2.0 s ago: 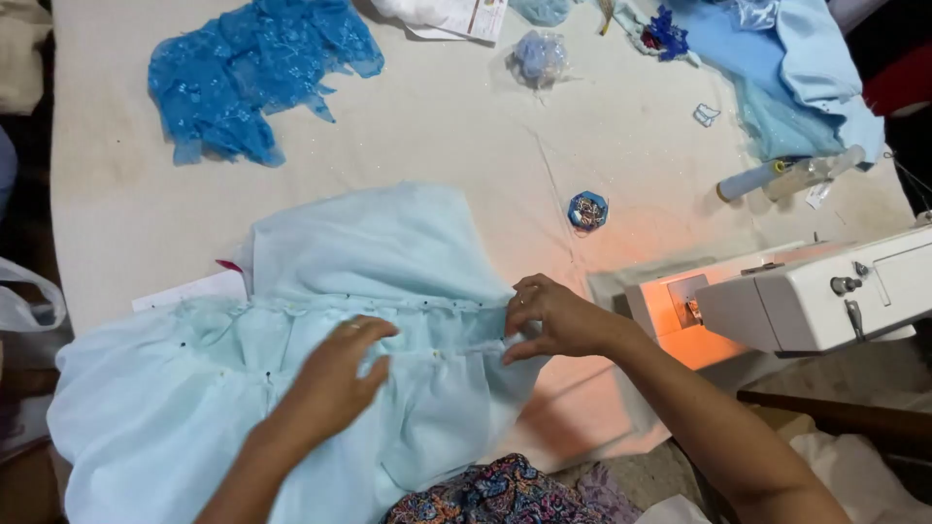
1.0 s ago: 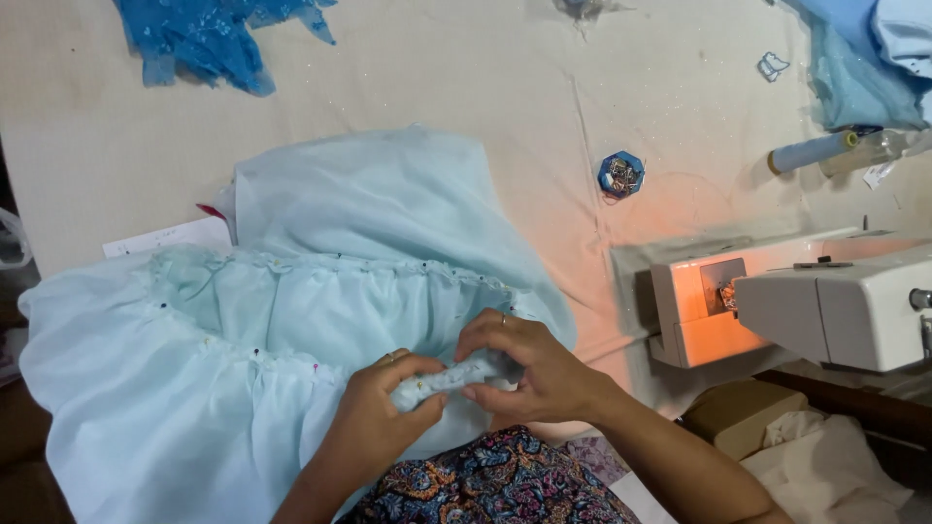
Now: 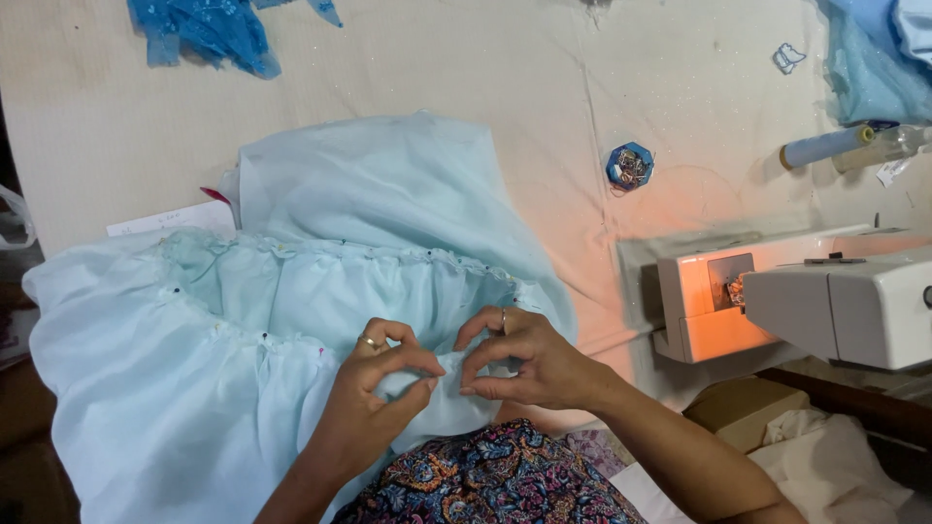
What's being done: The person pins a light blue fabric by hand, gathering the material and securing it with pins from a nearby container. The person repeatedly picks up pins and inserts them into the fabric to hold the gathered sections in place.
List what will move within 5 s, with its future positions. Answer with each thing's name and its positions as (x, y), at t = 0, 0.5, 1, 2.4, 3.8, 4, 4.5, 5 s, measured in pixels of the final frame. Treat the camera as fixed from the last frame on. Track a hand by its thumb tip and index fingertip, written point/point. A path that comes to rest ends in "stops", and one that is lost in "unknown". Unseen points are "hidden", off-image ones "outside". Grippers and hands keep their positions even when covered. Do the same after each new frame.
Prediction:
left hand: (430, 381)/(444, 378) (441, 382)/(444, 377) (430, 392)/(439, 403) (436, 409)/(442, 420) (432, 416)/(442, 429) (435, 419)/(444, 432) (430, 414)/(447, 436) (440, 428)/(446, 445)
right hand: (468, 390)/(463, 385) (459, 383)/(456, 363) (471, 385)/(457, 373) (457, 394)/(460, 394) (472, 400)/(470, 396) (472, 400)/(473, 391) (477, 400)/(490, 390) (478, 405)/(476, 384)

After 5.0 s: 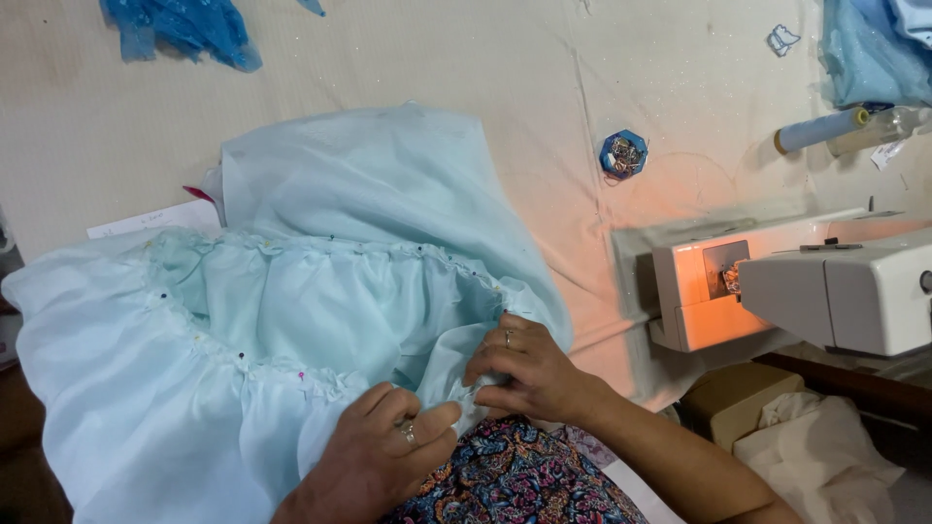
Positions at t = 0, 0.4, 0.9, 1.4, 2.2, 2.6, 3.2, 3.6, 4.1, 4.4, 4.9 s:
left hand: (433, 425)/(440, 442) (438, 416)/(445, 435) (446, 425)/(447, 433) (435, 418)/(445, 431) (429, 405)/(436, 419) (434, 404)/(438, 413) (437, 406)/(432, 399) (427, 405)/(440, 413) (425, 409)/(437, 431) (427, 411)/(436, 430) (425, 397)/(433, 411)
right hand: (471, 401)/(469, 380) (471, 399)/(469, 389) (463, 400)/(469, 397) (474, 412)/(476, 404) (456, 417)/(452, 392) (449, 399)/(453, 391) (456, 402)/(457, 401) (459, 412)/(457, 403) (456, 410)/(454, 375) (456, 410)/(451, 391) (454, 401)/(451, 387)

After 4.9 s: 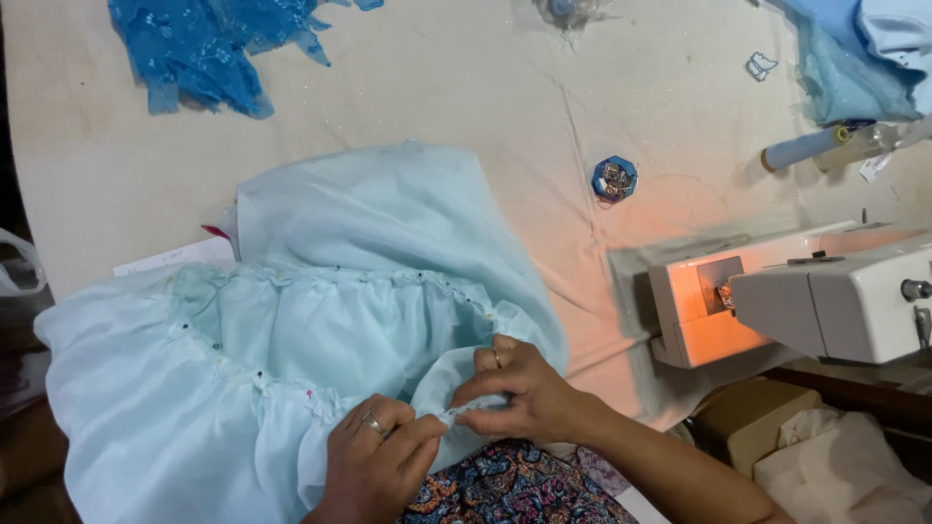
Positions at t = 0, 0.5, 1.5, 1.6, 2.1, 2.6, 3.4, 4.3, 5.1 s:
light blue gathered dress: (287, 342) (304, 318) (321, 304) (321, 311) (283, 332) (283, 332) (282, 331) (284, 330) (284, 339)
sewing pin: hidden hidden (615, 164) (613, 165) (456, 308) (416, 314) (421, 316) (427, 319) (415, 374)
left hand: (429, 417)/(436, 430) (433, 397)/(431, 395) (436, 343)/(437, 348) (435, 343)/(436, 349) (434, 344)/(437, 344) (433, 343)/(437, 344) (437, 343)/(437, 348) (443, 350)/(441, 353) (437, 336)/(441, 344)
right hand: (456, 420)/(453, 406) (453, 397)/(451, 385) (617, 167)/(620, 166) (621, 166)/(624, 165) (476, 333)/(474, 322) (442, 326)/(438, 322) (447, 321)/(443, 318) (439, 318)/(436, 324) (456, 344)/(437, 320)

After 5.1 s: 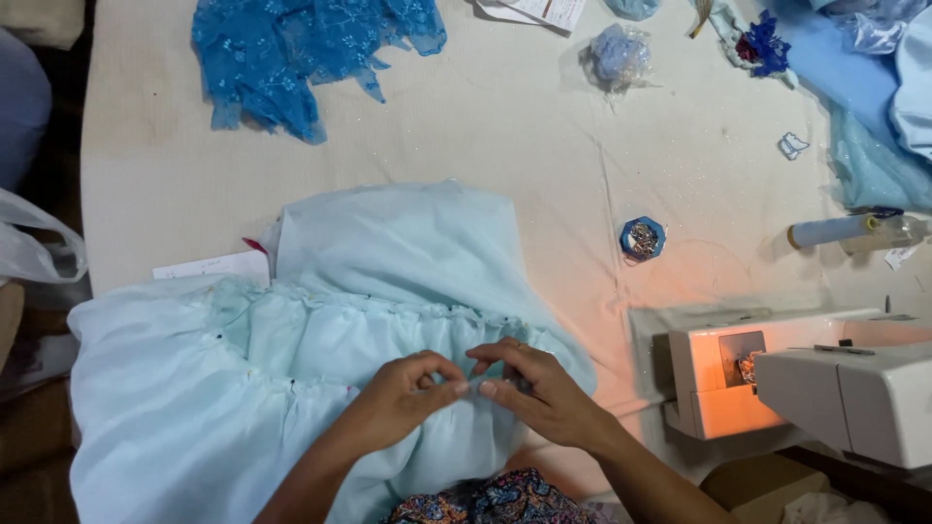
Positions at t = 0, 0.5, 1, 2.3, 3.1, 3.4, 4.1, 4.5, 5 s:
light blue gathered dress: (317, 364) (322, 385) (311, 440) (295, 393) stops
left hand: (464, 379)/(466, 386) (378, 446)/(350, 432) unknown
right hand: (484, 390)/(466, 362) (512, 450)/(518, 424) (550, 522)/(544, 489) (444, 463)/(440, 443) (441, 456)/(437, 449) (447, 467)/(440, 465) (440, 483)/(444, 473) (438, 475)/(445, 464) (444, 466)/(449, 449)

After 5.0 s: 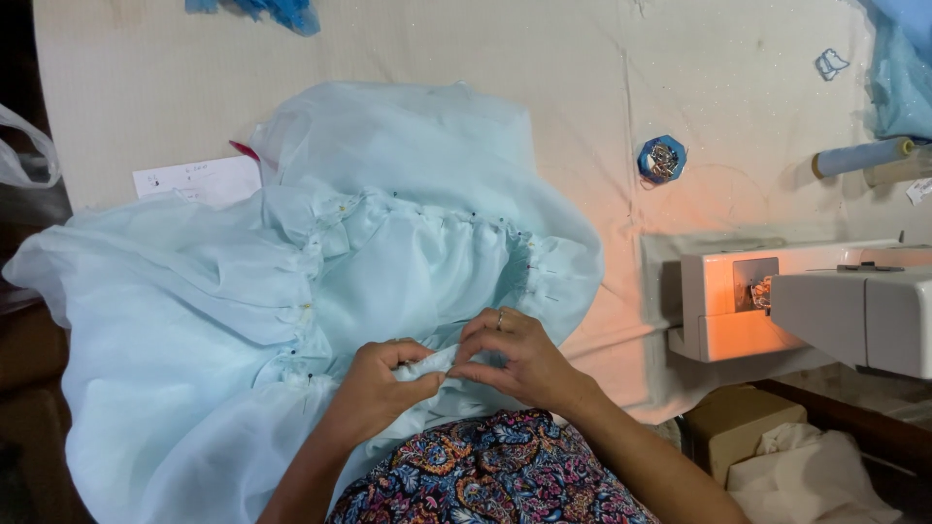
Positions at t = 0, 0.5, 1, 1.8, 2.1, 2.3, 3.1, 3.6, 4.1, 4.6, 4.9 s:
left hand: (441, 377)/(450, 372) (440, 378)/(449, 374) (439, 381)/(450, 370) (438, 383)/(452, 365) (439, 382)/(452, 369) (439, 381)/(449, 370) (434, 384)/(444, 367) (433, 390)/(443, 384) (432, 388)/(440, 400) (435, 391)/(441, 409) (434, 392)/(442, 410)
right hand: (453, 375)/(458, 359) (450, 377)/(454, 359) (457, 374)/(452, 367) (460, 378)/(456, 375) (455, 378)/(457, 367) (455, 379)/(456, 364) (462, 384)/(454, 379) (464, 395)/(453, 387) (459, 403)/(462, 372) (456, 389)/(460, 381) (463, 392)/(464, 386)

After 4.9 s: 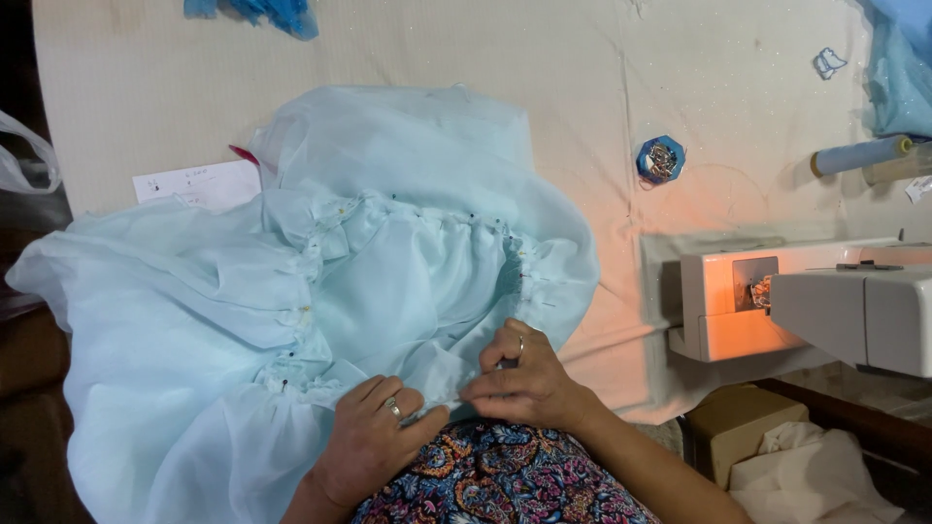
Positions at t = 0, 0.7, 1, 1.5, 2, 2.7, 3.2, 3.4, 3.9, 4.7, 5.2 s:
left hand: (433, 394)/(441, 413) (432, 400)/(445, 411) (433, 398)/(446, 413) (434, 397)/(446, 412) (442, 398)/(445, 411) (454, 416)/(448, 401) (447, 415)/(448, 400) stops

